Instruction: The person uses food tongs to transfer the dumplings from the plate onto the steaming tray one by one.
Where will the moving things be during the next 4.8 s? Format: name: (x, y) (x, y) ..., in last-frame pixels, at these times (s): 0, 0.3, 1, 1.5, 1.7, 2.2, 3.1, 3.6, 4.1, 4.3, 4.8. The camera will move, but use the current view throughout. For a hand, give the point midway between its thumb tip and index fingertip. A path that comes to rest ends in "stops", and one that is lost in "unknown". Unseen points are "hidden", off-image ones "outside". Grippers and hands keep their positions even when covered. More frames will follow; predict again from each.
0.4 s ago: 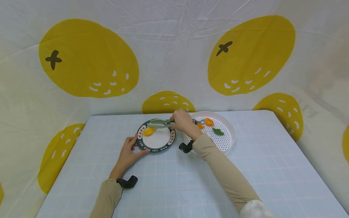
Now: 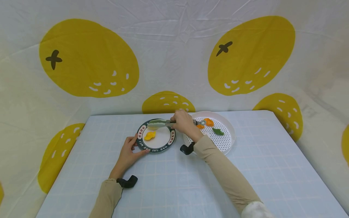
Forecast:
green-tipped metal food tongs: (175, 123) (176, 122) (185, 121) (201, 120) (213, 123) (232, 136) (234, 145) (227, 142) (206, 131) (196, 129) (179, 130)
pale white dumpling: (153, 128) (154, 127) (162, 125) (175, 121) (185, 123) (202, 134) (203, 143) stops
right hand: (171, 126) (172, 123) (180, 123) (196, 121) (207, 123) (226, 136) (227, 146) (221, 142) (199, 133) (190, 132) (173, 131)

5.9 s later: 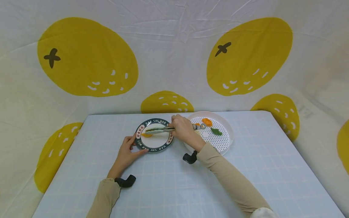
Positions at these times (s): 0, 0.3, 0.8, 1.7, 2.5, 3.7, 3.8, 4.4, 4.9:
green-tipped metal food tongs: (174, 129) (177, 129) (191, 126) (230, 133) (249, 145) (243, 142) (241, 141) (213, 139) (194, 147)
yellow dumpling: (148, 134) (149, 134) (160, 126) (195, 128) (212, 139) stops
right hand: (169, 130) (172, 130) (186, 127) (224, 133) (242, 144) (236, 142) (233, 141) (206, 139) (185, 145)

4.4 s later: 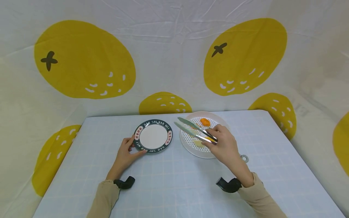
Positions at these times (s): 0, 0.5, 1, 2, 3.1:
green-tipped metal food tongs: (211, 139) (192, 147) (185, 160) (184, 164) (184, 166)
right hand: (204, 138) (183, 145) (178, 159) (178, 165) (180, 168)

